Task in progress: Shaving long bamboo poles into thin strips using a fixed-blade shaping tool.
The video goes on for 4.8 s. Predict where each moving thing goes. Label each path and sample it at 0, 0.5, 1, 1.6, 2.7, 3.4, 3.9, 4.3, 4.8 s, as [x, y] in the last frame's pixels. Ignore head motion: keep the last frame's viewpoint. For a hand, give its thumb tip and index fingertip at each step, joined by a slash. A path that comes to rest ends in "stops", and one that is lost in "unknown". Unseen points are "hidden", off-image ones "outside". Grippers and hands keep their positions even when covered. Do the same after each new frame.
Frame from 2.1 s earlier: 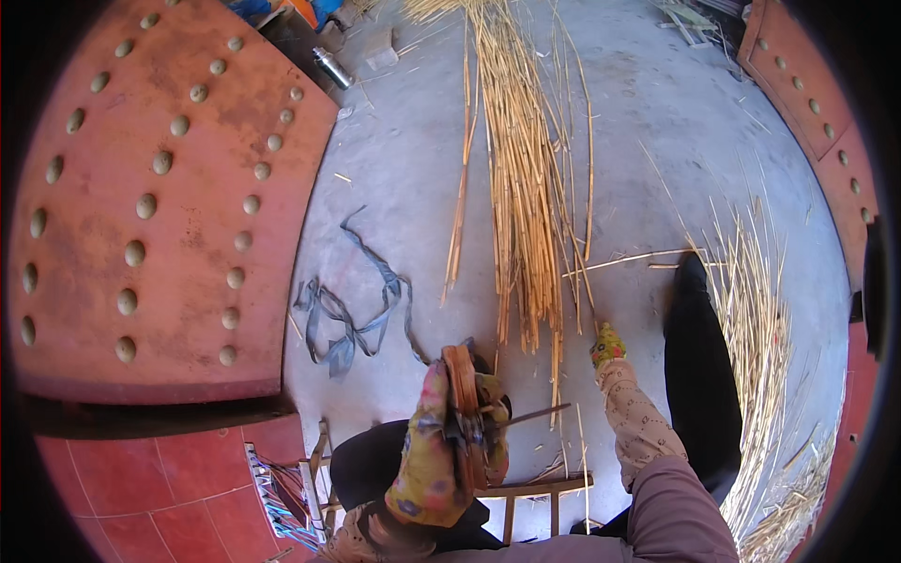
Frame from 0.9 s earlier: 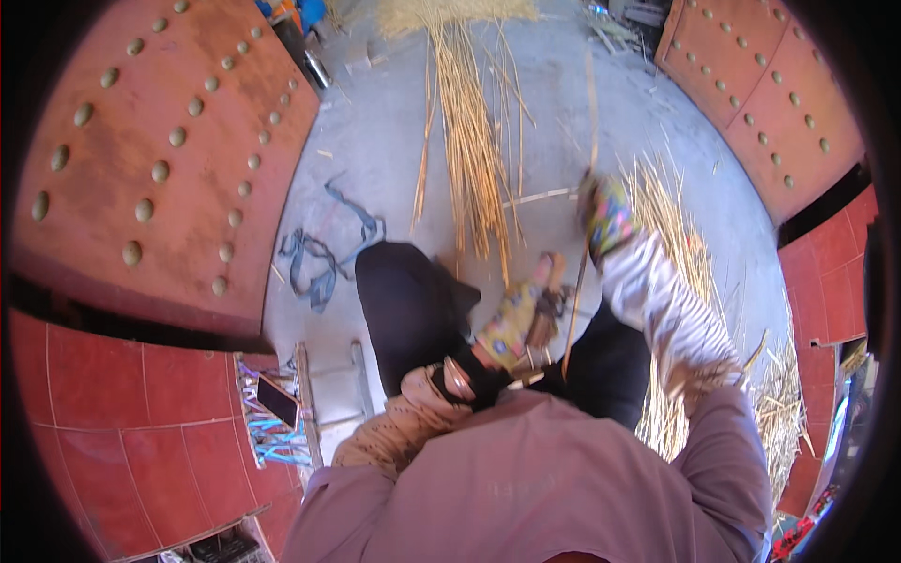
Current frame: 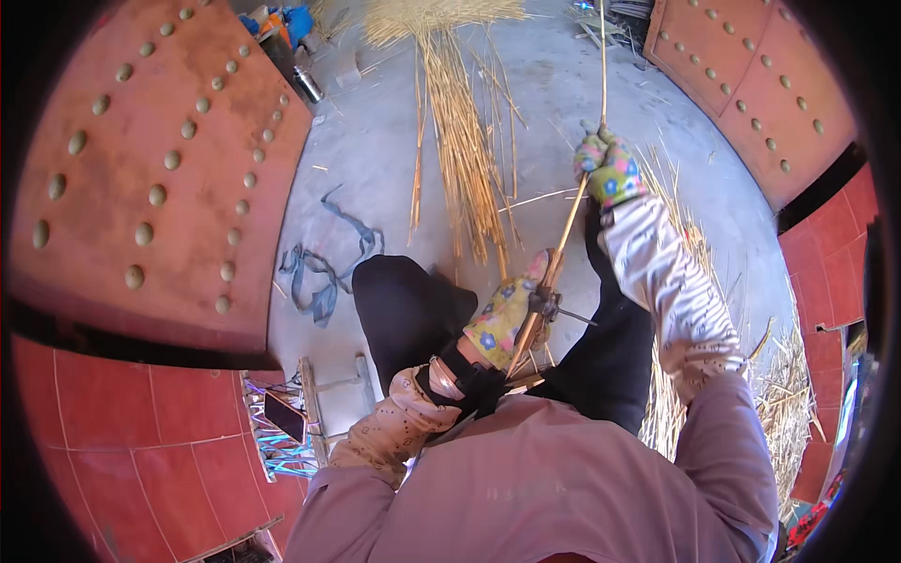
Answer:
wooden shaving tool with metal blade: [541, 303] [512, 204] [463, 163] [477, 172] [534, 223] [436, 177] [426, 189] [476, 216] [540, 321]
long thin bamboo cane: [594, 152] [494, 135] [433, 151] [450, 158] [555, 259] hidden hidden hidden hidden
left hand: [547, 253]/[555, 299] [486, 169]/[508, 193] [444, 152]/[468, 155] [460, 168]/[488, 175] [513, 206]/[536, 221] [406, 167]/[427, 171] [400, 168]/[429, 186] [458, 187]/[484, 208] [523, 289]/[547, 312]
right hand: [598, 124]/[587, 127] [557, 186]/[538, 182] [641, 364]/[636, 369] [632, 349]/[622, 351] [596, 306]/[581, 310] [636, 240]/[632, 225] [503, 243]/[504, 249] [520, 218]/[509, 223] [518, 210]/[503, 215]

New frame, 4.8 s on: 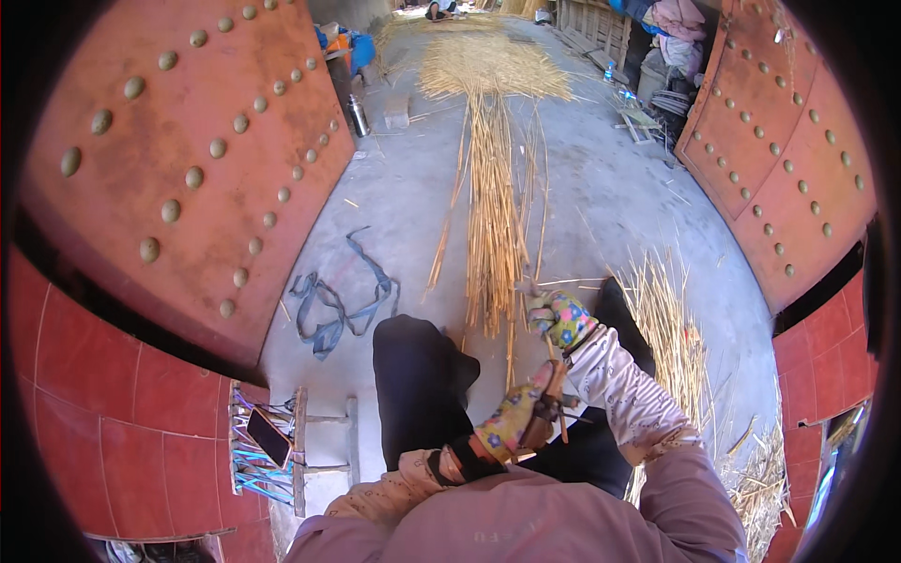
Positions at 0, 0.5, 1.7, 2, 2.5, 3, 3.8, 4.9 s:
wooden shaving tool with metal blade: [549, 401] [511, 405] [529, 372] [531, 330] [576, 273] [569, 244] [611, 302] [575, 286]
long thin bamboo cane: [542, 232] [594, 254] [553, 230] [539, 183] [531, 138] [527, 172] [598, 251] [576, 296]
left hand: [539, 370]/[556, 394] [508, 385]/[523, 390] [519, 332]/[536, 368] [511, 292]/[531, 322] [555, 243]/[572, 268] [543, 221]/[565, 241] [588, 275]/[605, 299] [557, 270]/[573, 283]
right hand: [544, 295]/[528, 297] [619, 252]/[588, 247] [560, 227]/[546, 237] [552, 223]/[526, 222] [583, 327]/[569, 338] [643, 434]/[628, 446] [650, 407]/[624, 420] [631, 505]/[622, 510]

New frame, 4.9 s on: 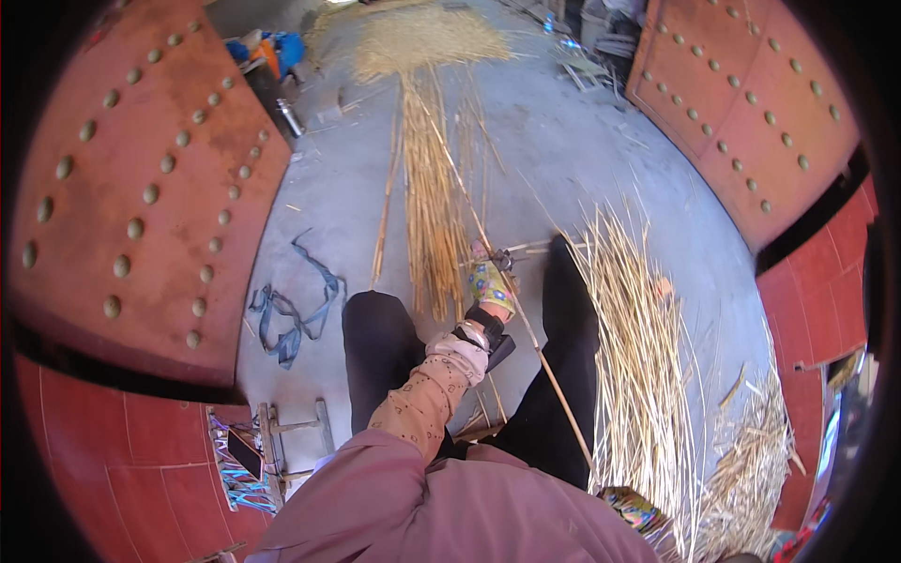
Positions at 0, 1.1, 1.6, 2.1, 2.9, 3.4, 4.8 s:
wooden shaving tool with metal blade: [501, 262] [525, 261] [398, 212] [386, 226] [369, 259] [458, 334] [440, 291]
long thin bamboo cane: [500, 274] [528, 274] [504, 315] hidden hidden hidden hidden
long thin bamboo cane: hidden hidden hidden hidden [462, 199] [484, 226] [414, 207]
left hand: [478, 248]/[500, 258] [525, 268]/[520, 260] [358, 200]/[386, 205] [359, 211]/[386, 224] [346, 234]/[378, 250] [451, 289]/[468, 307] [416, 253]/[441, 284]
right hand: [595, 488]/[585, 495] [575, 415]/[570, 418] [639, 450]/[637, 444] [654, 335]/[660, 323] [475, 275]/[470, 275] [484, 368]/[466, 370] [484, 312]/[472, 318]

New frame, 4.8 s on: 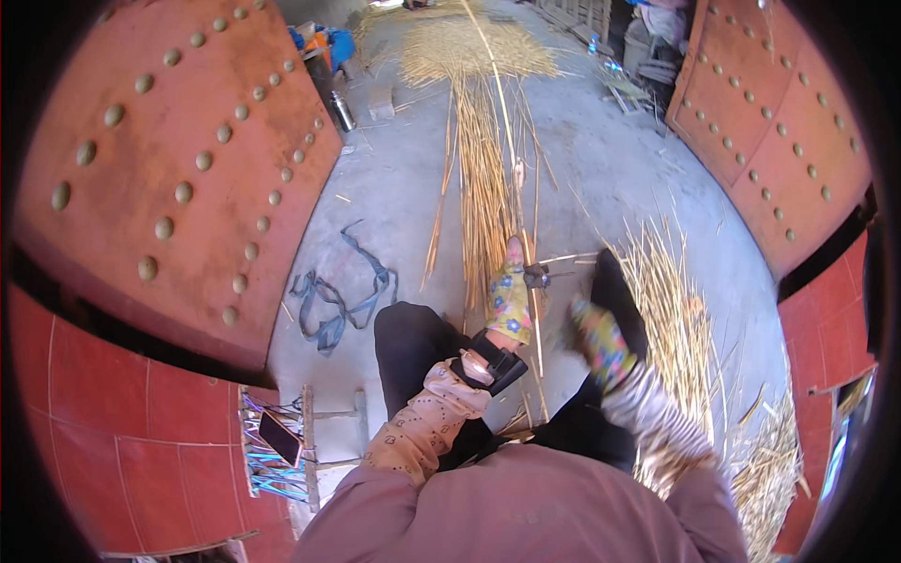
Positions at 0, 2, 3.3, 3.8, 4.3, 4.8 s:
wooden shaving tool with metal blade: [534, 277] [564, 300] [454, 250] [465, 249] [493, 252] [532, 264]
long thin bamboo cane: [517, 197] [550, 281] hidden hidden hidden hidden
thin golden bamboo cane: hidden hidden [512, 258] [517, 216] [533, 133] [530, 162]
left hand: [514, 240]/[534, 271] [535, 272]/[556, 287] [429, 227]/[458, 249] [440, 224]/[465, 241] [470, 223]/[493, 241] [505, 237]/[525, 253]
right hand: [570, 300]/[554, 307] [589, 368]/[578, 371] [513, 353]/[514, 352] [529, 300]/[524, 311] [532, 242]/[518, 254] [524, 244]/[503, 244]

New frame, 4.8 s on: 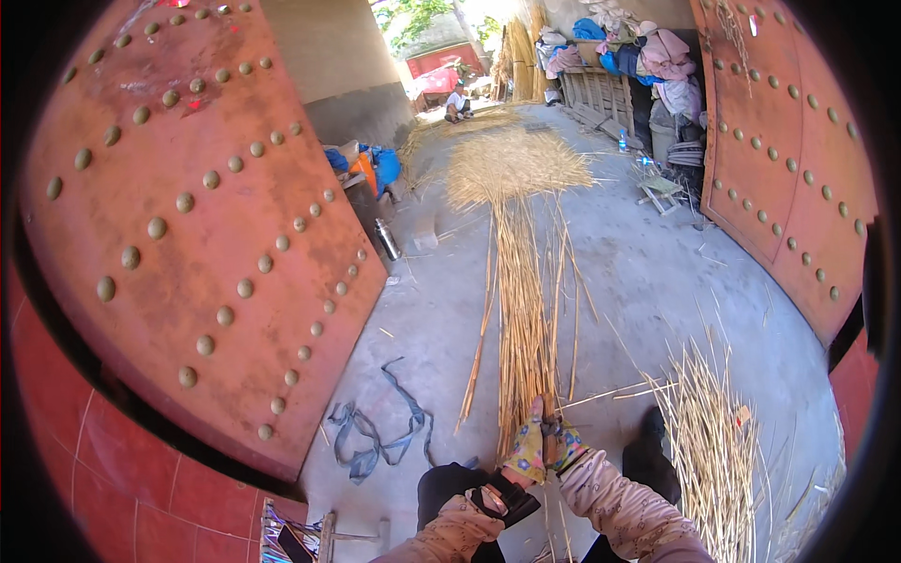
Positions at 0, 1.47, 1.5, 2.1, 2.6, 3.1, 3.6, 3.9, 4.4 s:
thin golden bamboo cane: [555, 317] [558, 329] [559, 328] [559, 326] [572, 302] [544, 320] [554, 317] [559, 299] [552, 336]
right hand: [548, 405]/[528, 405] [544, 403]/[531, 394] [543, 402]/[529, 394] [536, 406]/[522, 400] [536, 405]/[521, 397] [536, 408]/[523, 400] [534, 411]/[521, 405] [532, 411]/[519, 406] [530, 418]/[519, 414]

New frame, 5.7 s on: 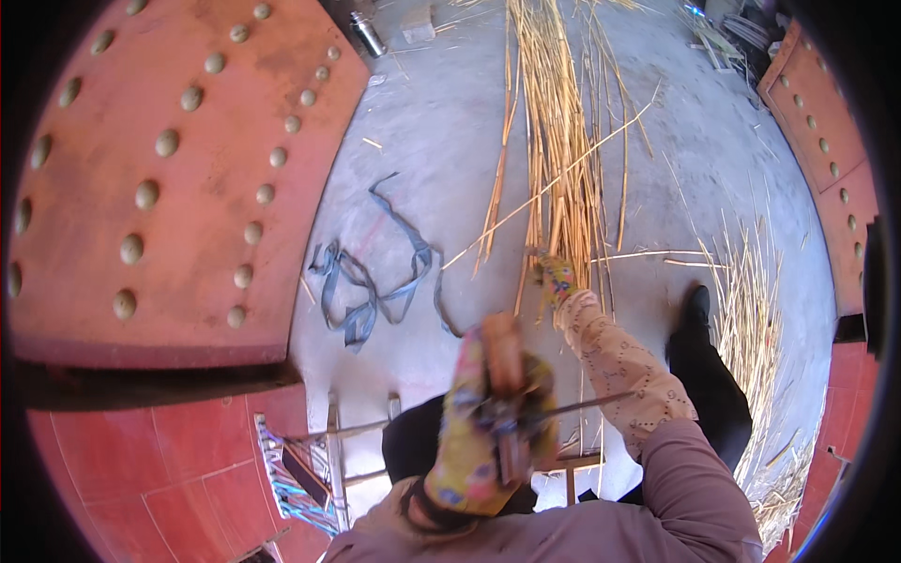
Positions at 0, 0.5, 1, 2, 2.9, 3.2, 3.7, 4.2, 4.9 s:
wooden shaving tool with metal blade: [504, 411] [438, 328] [540, 390] [643, 497] [624, 533] [631, 547] [652, 499] [663, 424] [662, 422]
thin golden bamboo cane: [532, 211] [514, 167] hidden hidden hidden hidden hidden hidden hidden
slightly bent pale bamboo cane: [559, 177] [556, 180] [599, 197] [801, 290] [805, 304] [812, 328] [790, 292] [621, 142] [636, 328]
left hand: [459, 353]/[521, 365] [420, 300]/[480, 320] [504, 339]/[564, 378] [666, 478]/[663, 481] [658, 513]/[646, 515] [670, 515]/[659, 529] [676, 464]/[666, 490] [647, 392]/[662, 420] [619, 401]/[653, 407]
right hand: [547, 256]/[536, 256] [515, 234]/[511, 235] [602, 295]/[600, 292] [844, 355]/[835, 344] [831, 355]/[818, 327] [796, 403]/[794, 379] [810, 354]/[794, 365] [659, 462]/[636, 469] [673, 506]/[653, 510]

